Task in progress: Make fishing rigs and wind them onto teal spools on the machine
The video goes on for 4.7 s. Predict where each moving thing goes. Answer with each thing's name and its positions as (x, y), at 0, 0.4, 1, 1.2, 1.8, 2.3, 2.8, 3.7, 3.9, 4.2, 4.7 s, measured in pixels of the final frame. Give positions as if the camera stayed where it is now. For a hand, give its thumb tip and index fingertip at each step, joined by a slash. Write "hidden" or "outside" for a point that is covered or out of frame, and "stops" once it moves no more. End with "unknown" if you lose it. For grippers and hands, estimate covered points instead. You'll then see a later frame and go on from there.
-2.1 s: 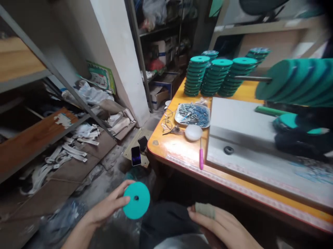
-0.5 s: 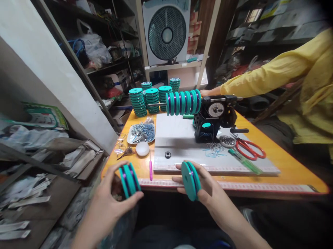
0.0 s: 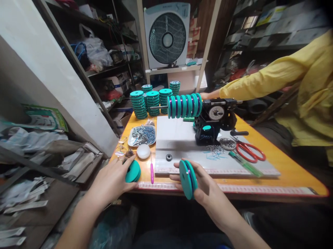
teal spool: (188, 179) (176, 168) (149, 111) (149, 109) (166, 107) stops
teal spool: (132, 171) (130, 168) (130, 168) (130, 168) (130, 168) (130, 168) (136, 170) (178, 170) (178, 168) (171, 166) (163, 151)
teal spool: (133, 178) (132, 173) (132, 173) (132, 173) (132, 173) (132, 173) (128, 168) (132, 172) (129, 176) (127, 173) (127, 173)
left hand: (134, 180)/(134, 156) (176, 190)/(176, 149) (151, 118)/(148, 98) (150, 116)/(150, 95) (165, 119)/(173, 90) (150, 128)/(145, 101) (136, 186)/(139, 158) (142, 182)/(140, 158) (135, 186)/(135, 164) (150, 185)/(148, 155) (166, 164)/(156, 133)
right hand: (198, 189)/(183, 161) (183, 190)/(172, 150) (199, 173)/(191, 158) (200, 175)/(190, 162) (198, 181)/(188, 168) (193, 182)/(184, 172) (179, 190)/(171, 178) (189, 170)/(174, 159) (191, 161)/(171, 162) (181, 176)/(169, 158) (163, 169)/(165, 144)

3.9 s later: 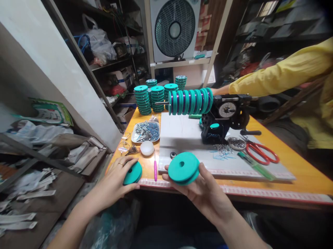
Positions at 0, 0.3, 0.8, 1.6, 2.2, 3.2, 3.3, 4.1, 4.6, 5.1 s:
teal spool: (184, 168) (177, 166) (168, 149) (159, 103) (167, 102) stops
teal spool: (132, 173) (130, 170) (130, 170) (130, 170) (130, 170) (160, 173) (158, 164) (155, 103) (163, 102) (162, 101)
left hand: (138, 183)/(139, 160) (154, 184)/(151, 152) (172, 164)/(161, 129) (161, 118)/(159, 90) (149, 141)/(145, 118) (162, 165)/(173, 157) (158, 154)/(168, 151) (154, 91)/(160, 101) (161, 94)/(167, 98) (178, 88)/(173, 76)
right hand: (197, 160)/(176, 161) (188, 177)/(175, 156) (169, 168)/(170, 142) (170, 183)/(165, 166) (171, 186)/(164, 171) (169, 180)/(165, 147) (173, 175)/(172, 144) (186, 185)/(180, 162) (186, 183)/(180, 161) (241, 85)/(229, 74)

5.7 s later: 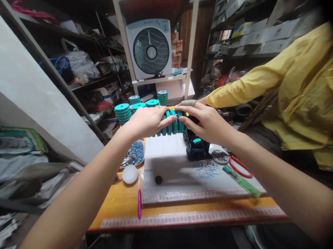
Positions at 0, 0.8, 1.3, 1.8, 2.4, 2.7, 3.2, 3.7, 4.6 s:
left hand: (175, 117)/(168, 112) (129, 115)/(130, 114) (135, 123)/(135, 120) (139, 117)/(139, 114) (145, 125)/(145, 115) (148, 125)/(150, 115) (150, 127)/(149, 113) (129, 144)/(120, 125) (160, 130)/(159, 108)
right hand: (181, 118)/(175, 108) (170, 108)/(161, 99) (140, 115)/(139, 106) (135, 137)/(141, 120) (139, 136)/(151, 123) (146, 140)/(149, 121) (135, 120)/(146, 118) (136, 129)/(139, 114) (152, 104)/(161, 109)

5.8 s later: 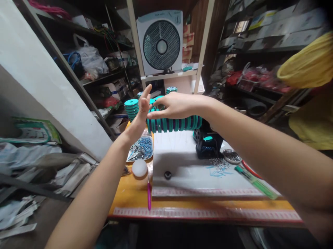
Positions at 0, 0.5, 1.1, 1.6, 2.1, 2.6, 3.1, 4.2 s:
small black ring nut: (168, 175) (168, 175) (139, 124) (146, 120) hidden hidden hidden hidden
left hand: (141, 100)/(152, 84) (150, 146)/(149, 143) (139, 128)/(138, 124) (147, 121)/(144, 117) (146, 117)/(143, 117) (140, 116)/(144, 118) (147, 130)/(138, 115) unknown
right hand: (146, 117)/(155, 113) (146, 124)/(158, 117) (146, 125)/(154, 115) (145, 120)/(155, 116) (156, 112)/(163, 114) (155, 113)/(167, 118) stops

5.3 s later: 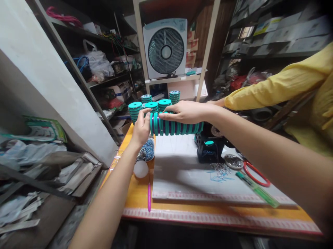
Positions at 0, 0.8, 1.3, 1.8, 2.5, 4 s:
right hand: (158, 118)/(167, 119) (158, 117)/(170, 120) outside outside (305, 195)/(294, 180) (175, 109)/(180, 117)

